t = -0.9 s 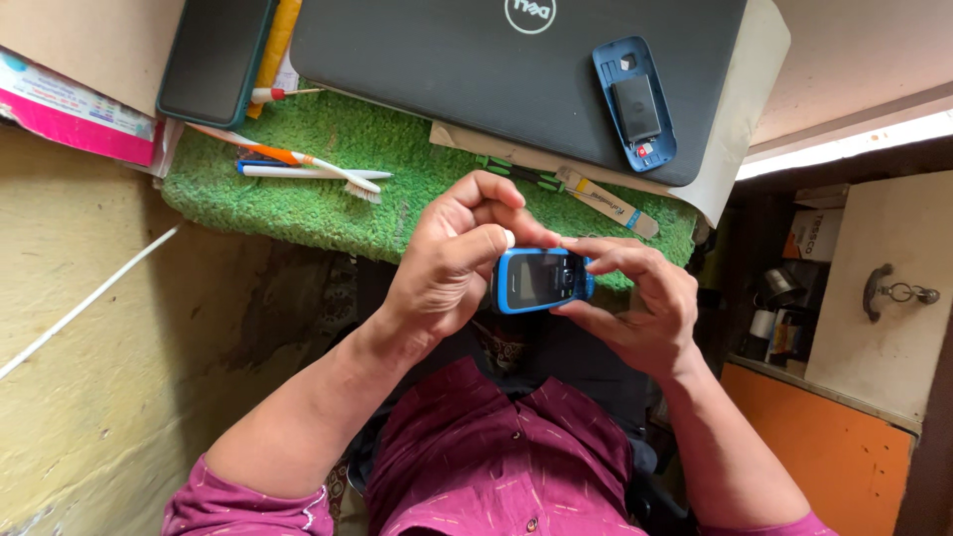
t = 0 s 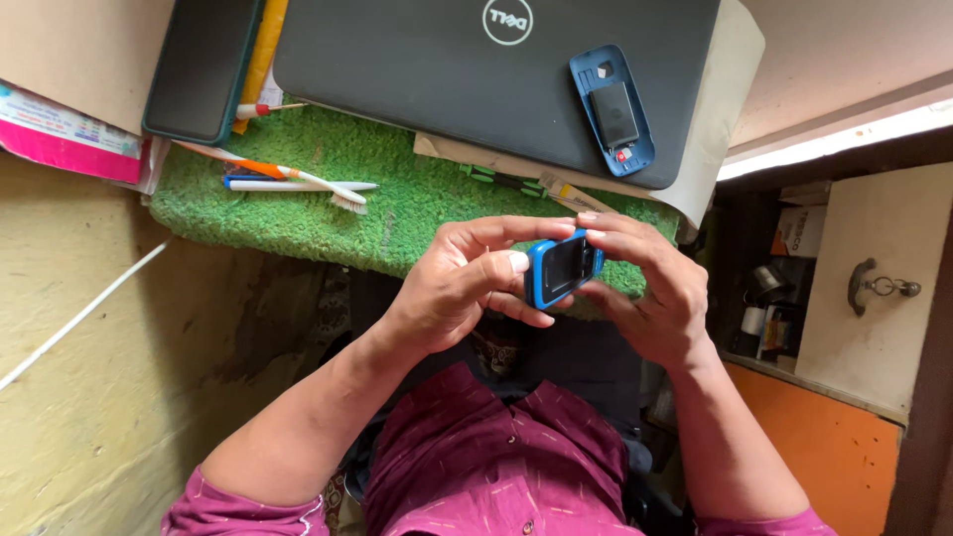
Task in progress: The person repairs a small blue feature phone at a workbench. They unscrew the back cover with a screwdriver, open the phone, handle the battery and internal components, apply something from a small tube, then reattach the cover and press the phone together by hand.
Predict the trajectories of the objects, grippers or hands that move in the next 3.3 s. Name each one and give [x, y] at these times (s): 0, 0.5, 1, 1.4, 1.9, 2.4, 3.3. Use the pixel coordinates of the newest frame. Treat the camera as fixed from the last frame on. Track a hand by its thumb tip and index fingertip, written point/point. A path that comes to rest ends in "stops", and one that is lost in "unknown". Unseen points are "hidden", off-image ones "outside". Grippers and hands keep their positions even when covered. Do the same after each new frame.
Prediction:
small blue feature phone: [563, 270] [559, 278] [551, 304] [547, 297] [529, 250] [524, 256] [541, 237]
left hand: [521, 258]/[564, 228] [522, 265]/[559, 238] [529, 297]/[558, 243] [529, 293]/[571, 221] [520, 260]/[507, 185] [496, 228]/[495, 204] [545, 259]/[523, 170]
right hand: [575, 286]/[594, 232] [579, 288]/[576, 239] [578, 301]/[558, 277] [585, 305]/[548, 293] [532, 324]/[549, 259] [526, 325]/[541, 255] [566, 299]/[562, 242]

